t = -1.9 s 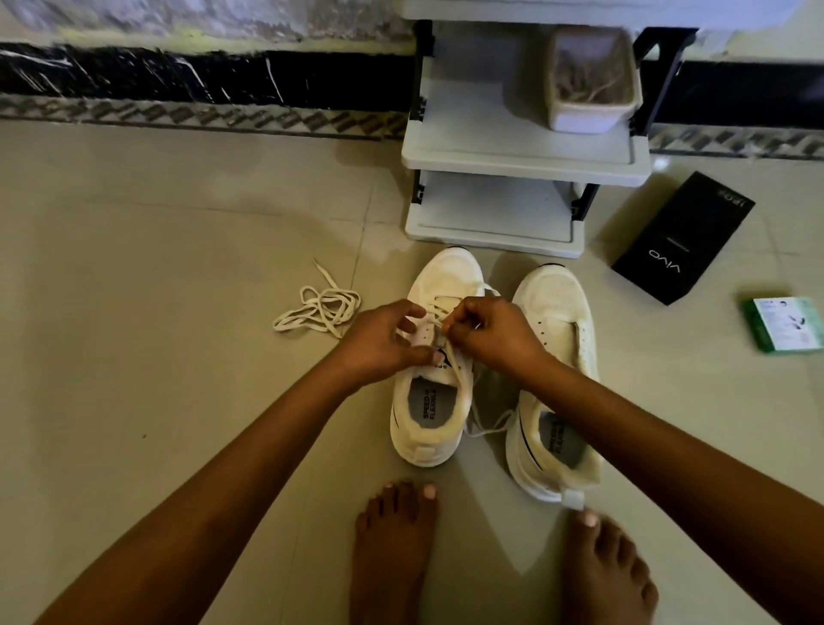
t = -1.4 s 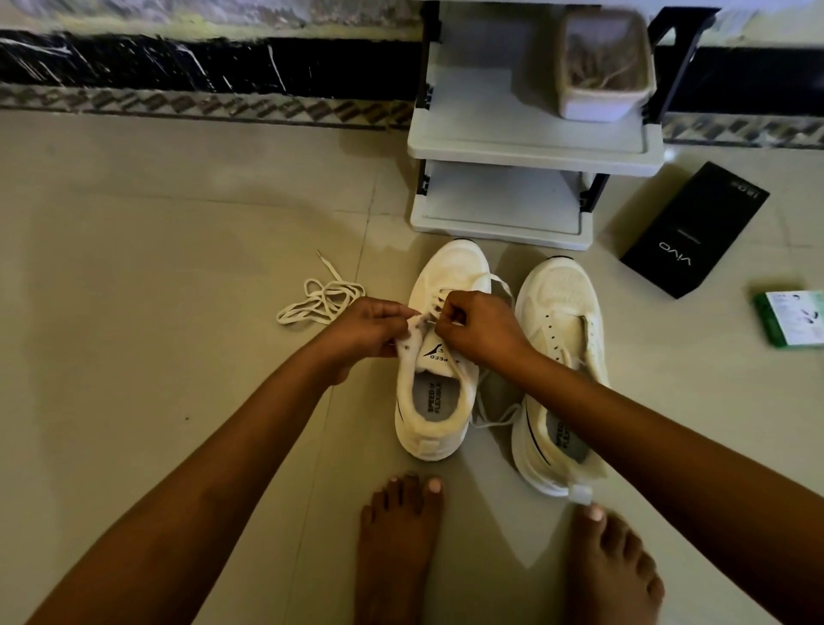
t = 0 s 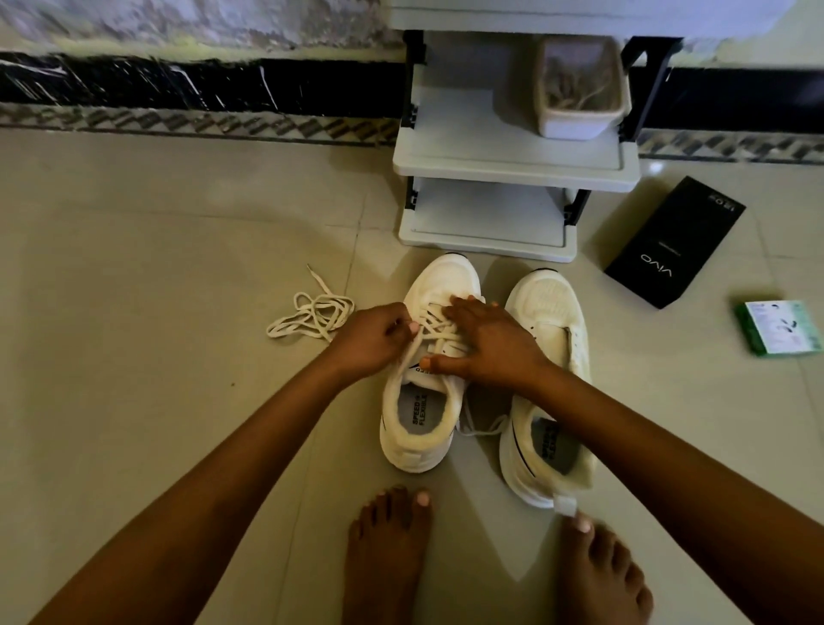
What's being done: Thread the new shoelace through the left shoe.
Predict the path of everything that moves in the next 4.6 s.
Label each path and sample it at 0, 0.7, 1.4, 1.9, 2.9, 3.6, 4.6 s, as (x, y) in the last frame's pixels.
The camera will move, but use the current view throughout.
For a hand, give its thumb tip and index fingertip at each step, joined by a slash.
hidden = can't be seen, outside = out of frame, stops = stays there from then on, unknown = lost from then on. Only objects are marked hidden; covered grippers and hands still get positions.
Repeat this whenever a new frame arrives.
white shoelace: (438, 327) (425, 323) (420, 324) (431, 325) (452, 331) (453, 325) (448, 331)
left hand: (416, 321)/(409, 337) (397, 281)/(400, 297) (381, 278)/(388, 297) (379, 301)/(400, 287) (447, 338)/(443, 325) (449, 343)/(441, 339) (444, 372)/(439, 317)
right hand: (422, 360)/(440, 298) (427, 364)/(438, 301) (426, 366)/(436, 300) (427, 366)/(450, 305) (464, 348)/(458, 341) (466, 348)/(450, 345) (465, 330)/(470, 335)

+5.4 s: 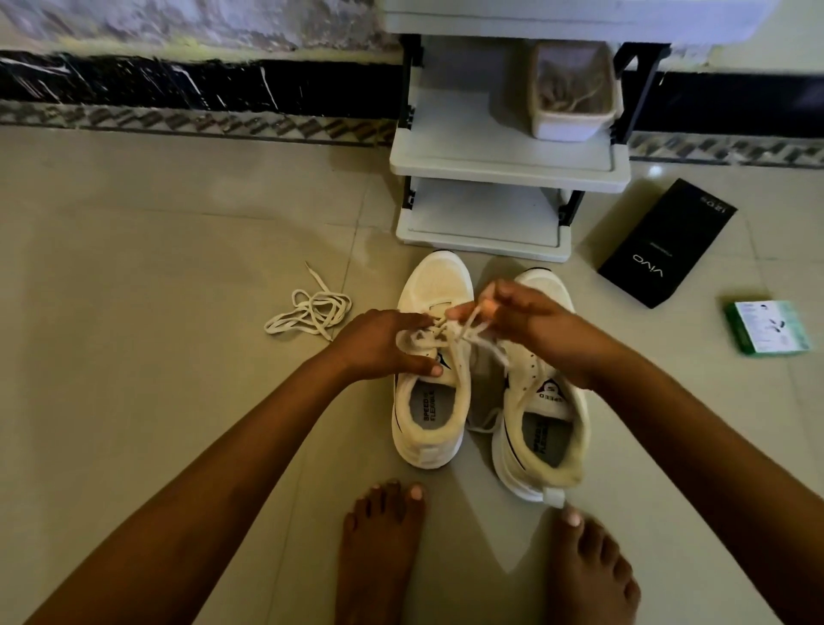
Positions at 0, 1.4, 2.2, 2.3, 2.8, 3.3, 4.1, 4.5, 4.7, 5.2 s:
white shoelace: (456, 330) (455, 316) (446, 310) (447, 314) (447, 317) (443, 315) (441, 311) stops
left hand: (440, 368)/(433, 314) (436, 328)/(435, 300) (369, 291)/(376, 292) (376, 287)/(374, 287) (406, 336)/(417, 320) (416, 298)/(436, 294) (411, 338)/(423, 333) (400, 336)/(415, 331) stops
right hand: (475, 300)/(467, 314) (487, 244)/(458, 253) (505, 266)/(497, 273) (495, 287)/(494, 294) (495, 292)/(500, 299) (451, 304)/(446, 285) (431, 323)/(427, 327) (432, 333)/(430, 328) stops

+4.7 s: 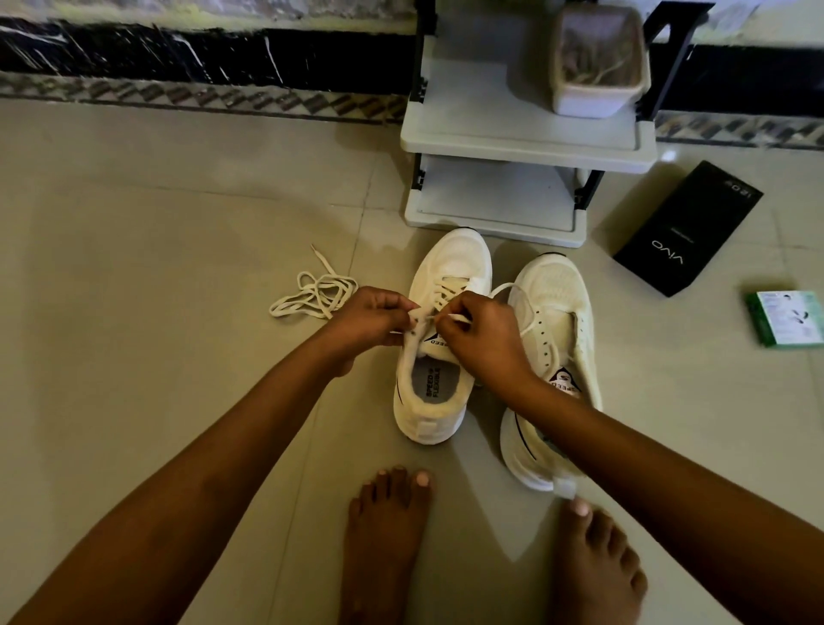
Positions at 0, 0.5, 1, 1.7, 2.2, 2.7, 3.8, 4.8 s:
white shoelace: (449, 296) (450, 294) (452, 293) (437, 298) (440, 293) (448, 299) (447, 307) (460, 314)
left hand: (408, 322)/(424, 316) (406, 322)/(423, 316) (410, 313)/(433, 310) (395, 231)/(407, 240) (371, 201)/(385, 211) (403, 250)/(412, 261) (425, 298)/(422, 306) (453, 329)/(458, 318)
right hand: (441, 313)/(441, 316) (435, 316)/(445, 314) (435, 317)/(439, 316) (431, 330)/(446, 286) (437, 328)/(450, 280) (439, 333)/(451, 280) (437, 342)/(447, 285) (468, 330)/(465, 330)

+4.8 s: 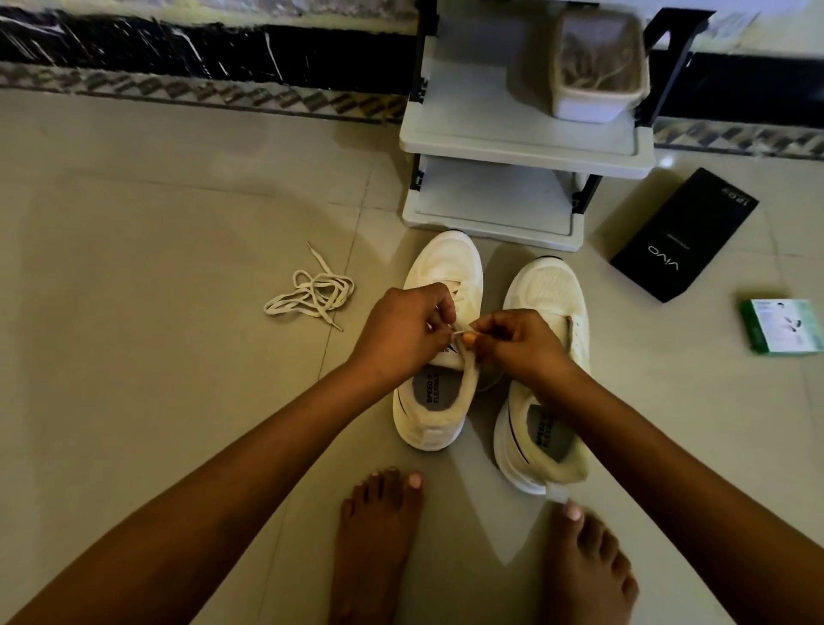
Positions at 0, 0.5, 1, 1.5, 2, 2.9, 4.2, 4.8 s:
white sneaker: (439, 341) (440, 341) (440, 343) (439, 354) (440, 353) (436, 353) (429, 368) (429, 368)
left hand: (449, 331)/(454, 320) (455, 332)/(448, 320) (436, 368)/(452, 297) (433, 368)/(444, 310) (435, 366)/(442, 310) (432, 365)/(439, 307) (462, 305)/(469, 333) (426, 311)/(430, 316)
right hand: (464, 332)/(460, 332) (464, 339)/(456, 326) (477, 321)/(473, 321) (479, 310)/(478, 318) (456, 341)/(471, 328) (484, 312)/(483, 347) (535, 230)/(529, 231) (484, 297)/(502, 242)

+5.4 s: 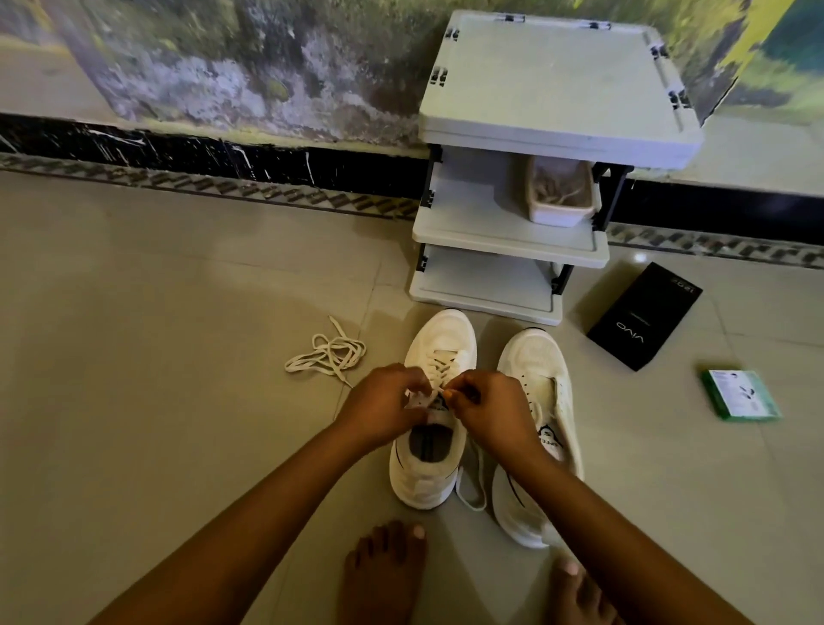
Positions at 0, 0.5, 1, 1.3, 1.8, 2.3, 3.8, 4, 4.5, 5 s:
left hand: (435, 414)/(432, 389) (419, 395)/(421, 391) (412, 397)/(423, 391) (398, 392)/(425, 389) (409, 386)/(425, 386) (420, 380)/(422, 383) (417, 359)/(418, 374) (400, 359)/(396, 367) (441, 402)/(435, 376) (409, 375)/(431, 377)
right hand: (447, 385)/(443, 384) (433, 389)/(435, 397) (425, 382)/(431, 390) (427, 385)/(428, 390) (426, 399)/(441, 371) (432, 388)/(442, 363) (433, 407)/(440, 363) (433, 407)/(442, 366) (467, 374)/(461, 384) (448, 405)/(461, 399)

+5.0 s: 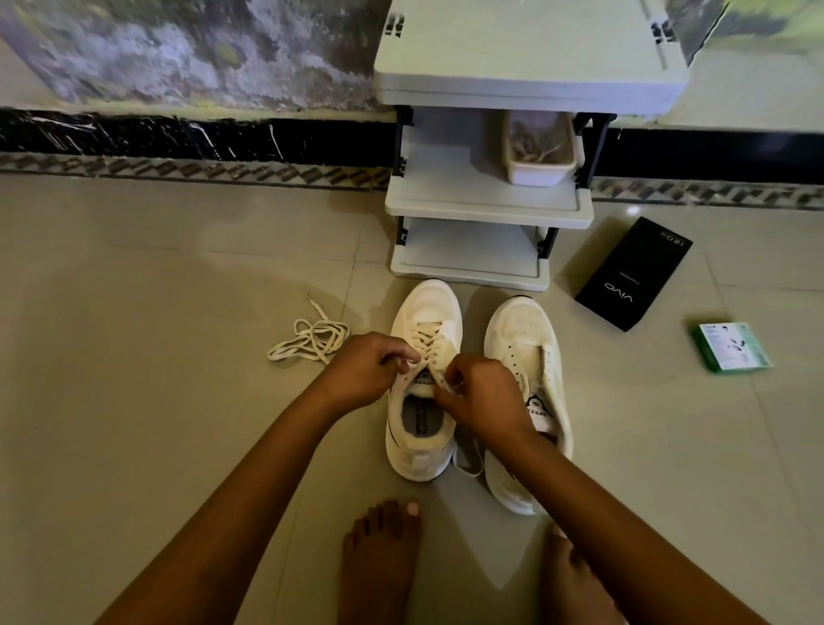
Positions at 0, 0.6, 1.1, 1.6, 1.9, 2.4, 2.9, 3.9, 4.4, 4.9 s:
white shoelace: (427, 350) (432, 347) (431, 348) (439, 346) (435, 356) (442, 366) (436, 362) (454, 353) (442, 355) (432, 354)
left hand: (391, 357)/(415, 357) (435, 382)/(428, 376) (438, 377)/(427, 373) (436, 400)/(439, 350) (420, 401)/(426, 348) (418, 412)/(422, 353) (409, 401)/(417, 355) (426, 354)/(440, 343) (393, 352)/(406, 365) (404, 355)/(405, 358)
right hand: (433, 384)/(447, 376) (434, 387)/(446, 371) (443, 381)/(442, 372) (468, 349)/(459, 346) (460, 345)/(463, 355) (489, 272)/(488, 292) (448, 388)/(459, 403) (486, 275)/(449, 284) (506, 291)/(485, 304) (442, 370)/(448, 330)

